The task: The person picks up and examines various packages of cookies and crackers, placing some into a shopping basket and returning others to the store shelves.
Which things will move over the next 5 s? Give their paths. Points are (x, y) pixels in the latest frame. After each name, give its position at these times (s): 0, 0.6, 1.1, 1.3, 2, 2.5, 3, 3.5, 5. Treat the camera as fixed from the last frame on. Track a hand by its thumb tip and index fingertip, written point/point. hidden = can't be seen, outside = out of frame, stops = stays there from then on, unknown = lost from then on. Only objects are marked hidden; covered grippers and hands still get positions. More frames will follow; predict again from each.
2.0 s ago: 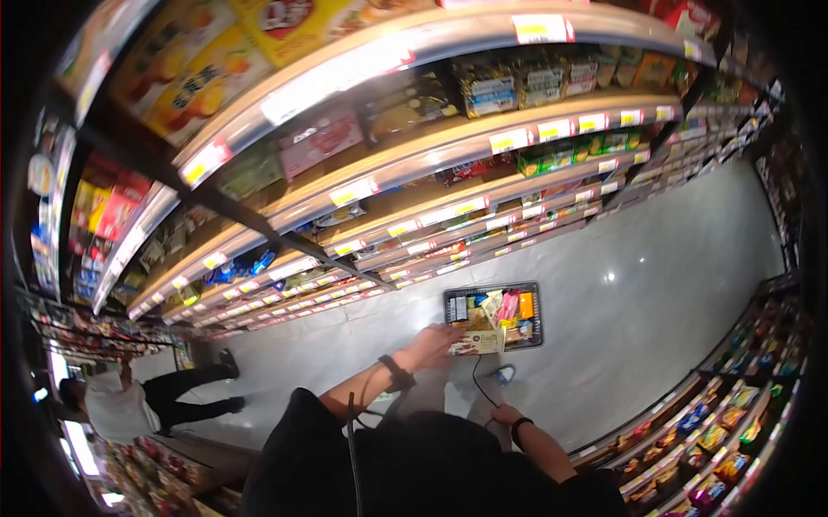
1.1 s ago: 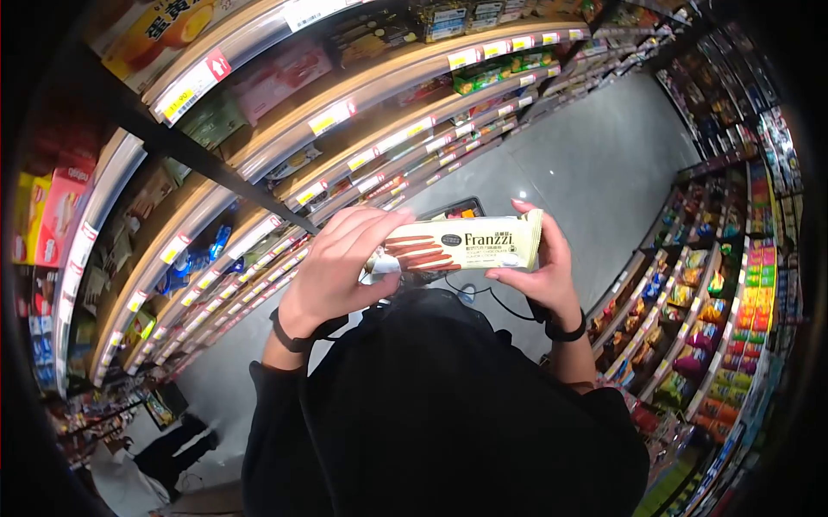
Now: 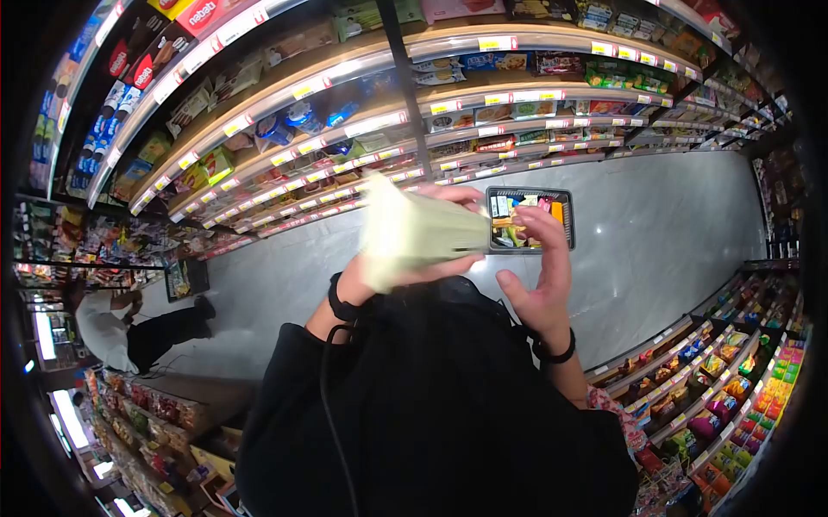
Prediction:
cream Franzzi cookie pack: (420, 233) (275, 173) (224, 177) (211, 177) (216, 166) (211, 148) (190, 121) stops
left hand: (472, 257)/(478, 202) (240, 152)/(224, 146) (191, 156)/(178, 165) (175, 163)/(166, 166) (174, 171)/(163, 174) (173, 170)/(158, 156) (169, 144)/(162, 131) (175, 143)/(166, 127) (183, 133)/(180, 112)
right hand: (492, 271)/(528, 215) (295, 189)/(292, 158) (227, 168)/(226, 147) (206, 166)/(212, 146) (224, 154)/(210, 138) (238, 152)/(234, 142) (300, 170)/(298, 170) (306, 187)/(305, 182) (310, 203)/(315, 195)

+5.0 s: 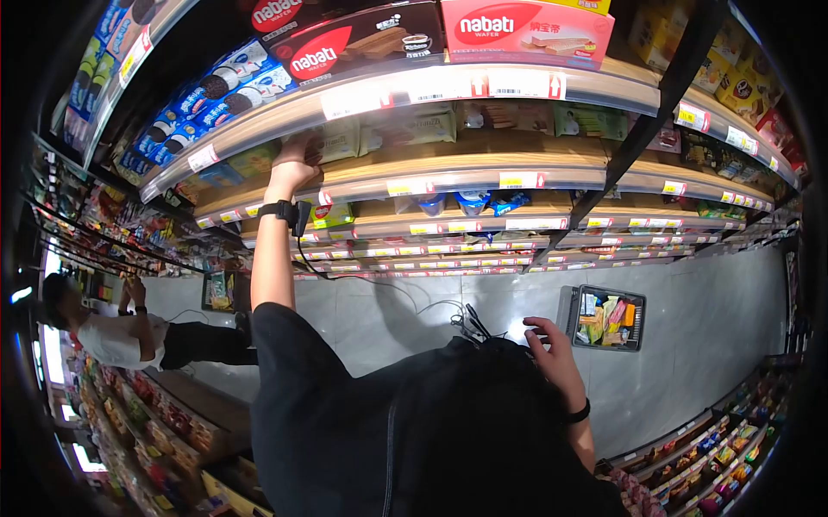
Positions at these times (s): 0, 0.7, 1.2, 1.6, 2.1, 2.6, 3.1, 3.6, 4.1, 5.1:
cream Franzzi cookie pack: hidden hidden (633, 305) (628, 299) (638, 296) (640, 362) (528, 401) (436, 425) (403, 337) (222, 232)
left hand: (320, 164)/(320, 133) (510, 335)/(512, 324) (580, 378)/(579, 375) (566, 389)/(562, 386) (573, 384)/(571, 381) (615, 379)/(621, 349) (494, 407)/(496, 390) (388, 413)/(377, 412) (368, 340)/(351, 321) (239, 258)/(222, 232)
right hand: (529, 335)/(528, 323) (607, 383)/(604, 388) (615, 368)/(615, 368) (617, 312)/(622, 306) (626, 305)/(635, 298) (633, 365)/(644, 348) (564, 384)/(572, 356) (502, 404)/(519, 369) (476, 334)/(480, 287) (293, 253)/(288, 226)

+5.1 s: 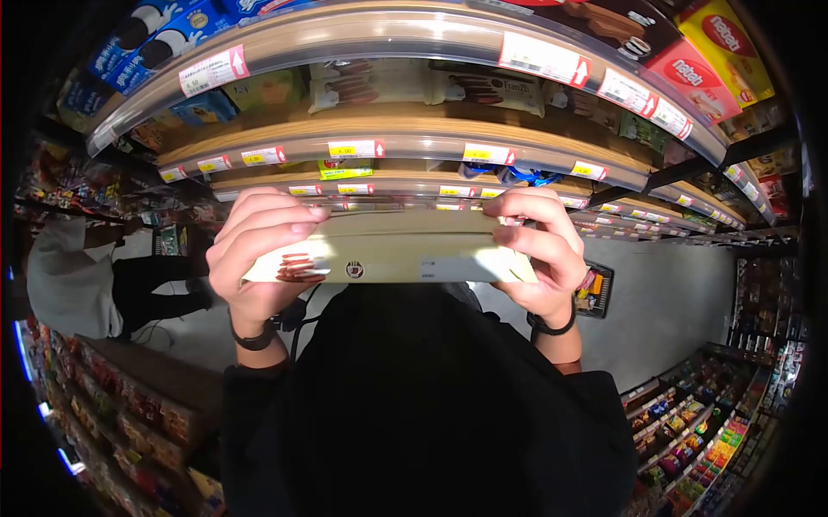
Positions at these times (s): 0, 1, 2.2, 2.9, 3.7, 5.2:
cream Franzzi cookie pack: (395, 249) (367, 98) (362, 106) (361, 103) (365, 101) (361, 90)
left hand: (344, 271)/(306, 223) (325, 104)/(301, 82) (329, 104)/(311, 76) (326, 105)/(313, 89) (320, 118)/(308, 90) (316, 109)/(293, 82)
right hand: (472, 268)/(491, 231) (416, 86)/(436, 82) (401, 83)/(418, 66) (395, 87)/(414, 54) (404, 111)/(417, 72) (398, 96)/(424, 58)

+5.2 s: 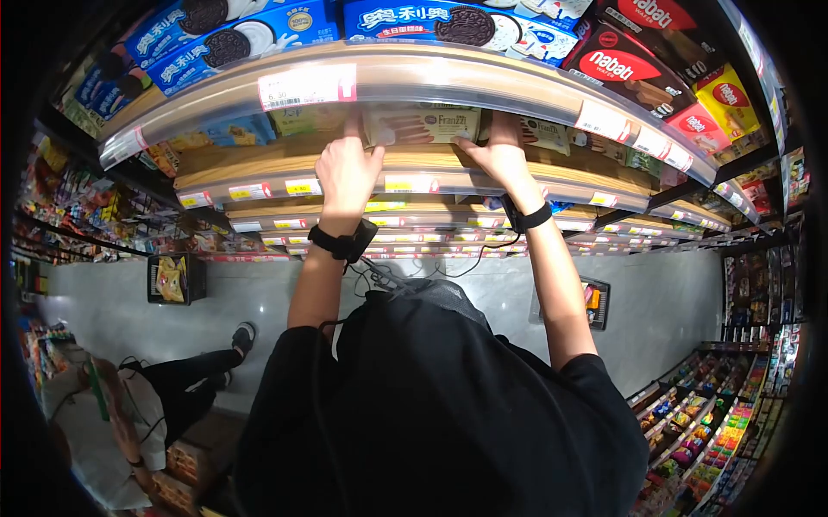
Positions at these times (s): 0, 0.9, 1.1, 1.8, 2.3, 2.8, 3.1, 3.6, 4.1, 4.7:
cream Franzzi cookie pack: (422, 127) (444, 123) stops
cream Franzzi cookie pack: hidden hidden hidden (634, 287) (611, 290) (634, 297) (688, 298) (700, 306) (712, 319) (703, 314)
left hand: (381, 142)/(356, 112) (541, 324)/(535, 301) (565, 324)/(557, 307) (573, 288)/(566, 287) (588, 285)/(587, 291) (609, 293)/(608, 296) (663, 298)/(661, 298) (677, 309)/(684, 290) (683, 330)/(693, 315) (667, 325)/(681, 310)
right hand: (459, 136)/(484, 102) (569, 367)/(573, 353) (582, 381)/(579, 374) (615, 350)/(613, 353) (595, 354)/(594, 351) (603, 349)/(602, 349) (644, 322)/(648, 315) (694, 304)/(690, 299) (715, 315)/(704, 295) (709, 312)/(702, 280)

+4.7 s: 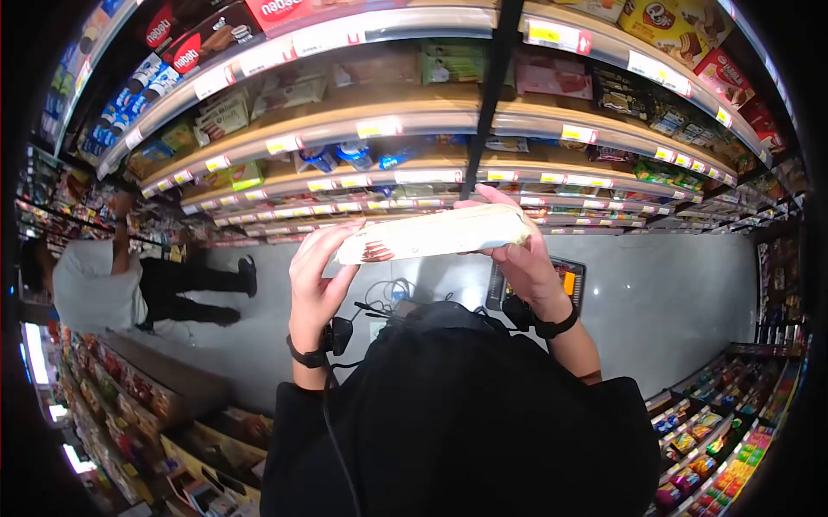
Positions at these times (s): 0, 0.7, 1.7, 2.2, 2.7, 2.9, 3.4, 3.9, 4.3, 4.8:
cream Franzzi cookie pack: (433, 235) (267, 138) (284, 112) stops
tan Franzzi cookie pack: (553, 305) (553, 305) (553, 305) (553, 305) (553, 305) (553, 305) (556, 306) (542, 288) (580, 268) (503, 262)
left hand: (354, 254)/(352, 225) (234, 166)/(230, 151) (274, 181)/(276, 171) (377, 235)/(380, 234) (470, 255)/(460, 267) (493, 269)/(484, 276) (403, 289)/(397, 297) (431, 296)/(429, 302) (560, 272)/(559, 245) (473, 287)/(466, 260)
right hand: (495, 242)/(482, 182) (302, 137)/(308, 127) (378, 150)/(388, 156) (494, 355)/(489, 361) (553, 343)/(548, 348) (553, 329)/(550, 333) (550, 293)/(549, 307) (540, 289)/(538, 296) (593, 297)/(605, 273) (544, 280)/(566, 247)

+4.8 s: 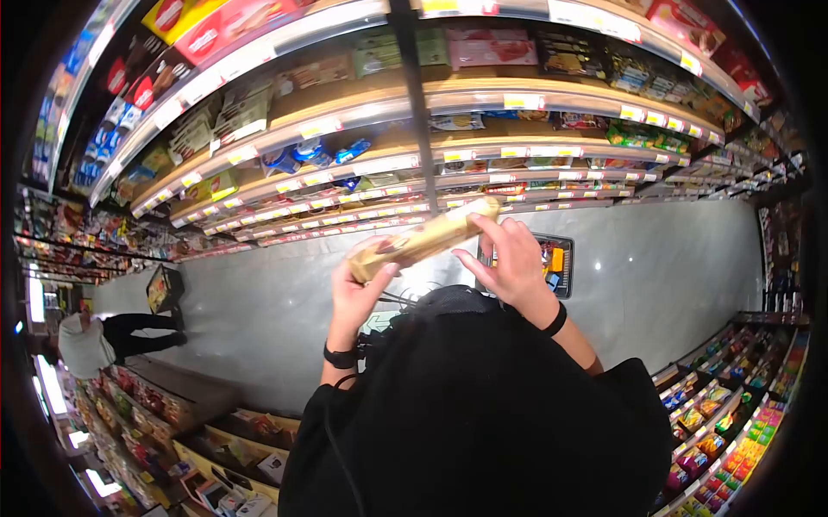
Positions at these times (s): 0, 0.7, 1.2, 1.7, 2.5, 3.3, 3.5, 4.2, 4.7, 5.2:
tan Franzzi cookie pack: (423, 240) (294, 294) (308, 268) (325, 252) (273, 108) (300, 86) (300, 87) hidden hidden hidden
left hand: (393, 268)/(386, 242) (262, 321)/(246, 300) (269, 311)/(247, 278) (281, 286)/(254, 262) (236, 148)/(246, 132) (264, 164)/(281, 157) (280, 162)/(299, 158) (457, 224)/(458, 235) (474, 305)/(483, 300) (445, 315)/(458, 323)
right hand: (467, 255)/(477, 218) (307, 442)/(280, 439) (387, 482)/outside (394, 241)/(372, 164) (322, 79)/(329, 86) (334, 73)/(338, 75) (345, 82)/(356, 73) (512, 330)/(517, 332) (528, 325)/(525, 328) (525, 249)/(525, 249)

